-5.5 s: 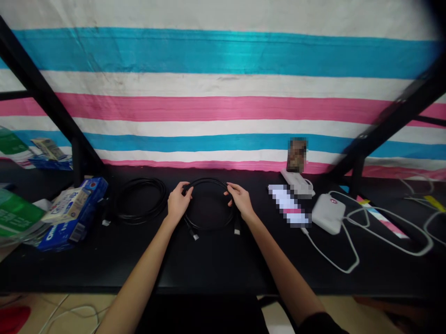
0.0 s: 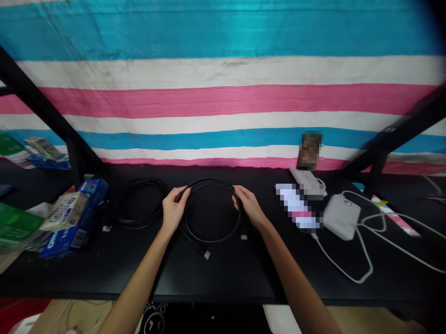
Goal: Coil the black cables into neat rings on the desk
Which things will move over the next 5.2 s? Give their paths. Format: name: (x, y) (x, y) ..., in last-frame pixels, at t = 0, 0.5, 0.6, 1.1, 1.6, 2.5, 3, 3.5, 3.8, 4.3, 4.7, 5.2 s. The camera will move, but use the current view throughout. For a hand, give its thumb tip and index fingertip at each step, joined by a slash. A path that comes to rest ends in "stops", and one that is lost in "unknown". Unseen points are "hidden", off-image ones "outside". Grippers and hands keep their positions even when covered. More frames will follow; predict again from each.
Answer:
black cable with silver plugs: (211, 211) (211, 193) (217, 190) (221, 183) (207, 190) (212, 194) (208, 198) (205, 199) (205, 200) (205, 201) (209, 192) (210, 193)
left hand: (189, 190)/(190, 188) (158, 189)/(163, 192) (157, 188)/(161, 192) (154, 186)/(159, 193) (173, 186)/(176, 195) (188, 193)/(189, 200) (194, 197)/(189, 183) (189, 196)/(185, 187) (188, 196)/(185, 188) (176, 192)/(177, 185) (171, 191)/(175, 192) (176, 192)/(179, 195)
right hand: (235, 187)/(230, 192) (262, 180)/(254, 179) (270, 179)/(262, 177) (293, 180)/(280, 177) (253, 180)/(241, 182) (231, 193)/(244, 177) (233, 191)/(227, 187) (239, 186)/(228, 190) (238, 186)/(231, 189) (249, 184)/(240, 182) (266, 180)/(256, 177) (263, 180)/(251, 180)

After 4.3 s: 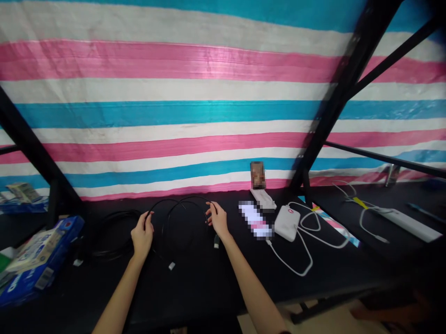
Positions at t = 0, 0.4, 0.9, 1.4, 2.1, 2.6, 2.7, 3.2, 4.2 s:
black cable with silver plugs: (180, 225) (183, 216) (184, 217) (183, 218) (183, 223) (181, 226) (182, 224) (179, 214) (184, 212)
left hand: (151, 217)/(152, 212) (146, 217)/(151, 218) (151, 217)/(154, 221) (152, 217)/(155, 222) (161, 219)/(160, 230) (161, 219)/(163, 221) (160, 218)/(162, 216) (132, 217)/(135, 215) (154, 216)/(151, 213)
right hand: (211, 203)/(206, 203) (223, 198)/(218, 198) (221, 199)/(215, 201) (218, 200)/(212, 204) (206, 204)/(202, 206) (197, 211)/(196, 207) (198, 209)/(197, 209) (223, 196)/(219, 199) (211, 199)/(211, 197)

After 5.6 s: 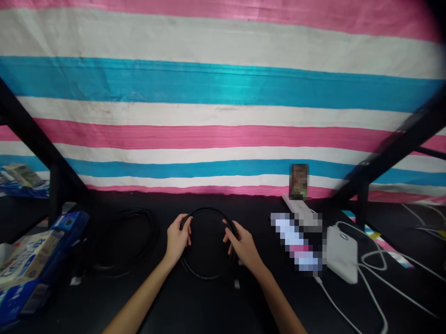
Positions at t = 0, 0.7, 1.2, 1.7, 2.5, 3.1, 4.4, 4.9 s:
black cable with silver plugs: (208, 242) (210, 224) (208, 217) (207, 216) (210, 213) stops
black cable with silver plugs: (123, 241) (123, 241) (123, 241) (123, 241) (123, 241) (122, 238) (124, 234) (189, 251)
left hand: (192, 217)/(193, 218) (199, 223)/(197, 227) (200, 220)/(192, 212) (198, 220)/(186, 207) (160, 225)/(154, 214) (148, 223)/(142, 215) (159, 227)/(158, 216) (213, 273)/(215, 254)
right hand: (225, 227)/(222, 222) (232, 219)/(228, 223) (226, 217)/(222, 221) (225, 217)/(225, 216) (238, 220)/(240, 210) (238, 223)/(236, 216) (230, 230)/(226, 228) (219, 232)/(211, 226)

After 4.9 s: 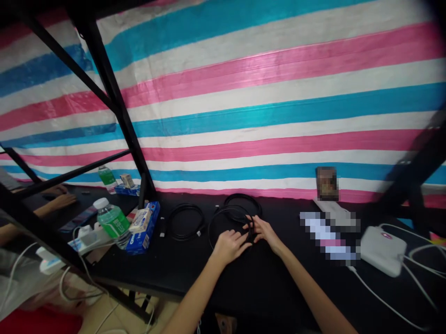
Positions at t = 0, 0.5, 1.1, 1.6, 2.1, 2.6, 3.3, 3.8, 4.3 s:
black cable with silver plugs: (229, 229) (238, 221) (240, 216) (238, 213) (233, 208) (226, 206) (227, 211) (231, 208) (243, 237)
left hand: (248, 242)/(249, 233) (220, 207)/(221, 201) (224, 209)/(226, 217) (215, 201)/(215, 208) (199, 197)/(200, 203) (176, 198)/(179, 202) (187, 197)/(186, 197) (190, 193)/(192, 204) (229, 213)/(225, 210)
right hand: (251, 217)/(244, 216) (256, 217)/(252, 209) (252, 218)/(248, 216) (263, 208)/(259, 210) (265, 209)/(266, 222) (295, 204)/(295, 212) (268, 212)/(260, 212) (277, 208)/(268, 205) (262, 212)/(255, 215)

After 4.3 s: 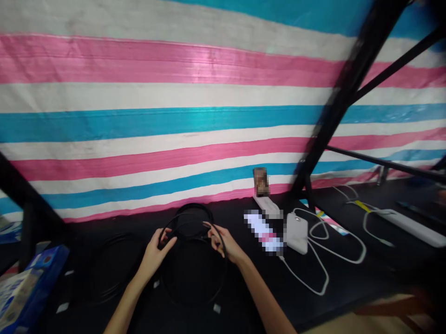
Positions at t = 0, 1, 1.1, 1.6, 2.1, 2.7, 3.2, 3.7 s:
black cable with silver plugs: (192, 263) (186, 253) (187, 253) (191, 258) (186, 244) (186, 243) (195, 254) (189, 259)
left hand: (175, 238)/(170, 232) (164, 233)/(167, 228) (174, 236)/(176, 229) (179, 251)/(175, 246) (170, 236)/(170, 247) (174, 235)/(167, 246) (169, 232)/(169, 245) (176, 241)/(167, 257)
right hand: (210, 227)/(204, 231) (202, 232)/(194, 236) (205, 230)/(197, 235) (210, 241)/(204, 239) (201, 241)/(199, 226) (197, 237)/(201, 249) (218, 220)/(207, 220) (213, 231)/(213, 233)

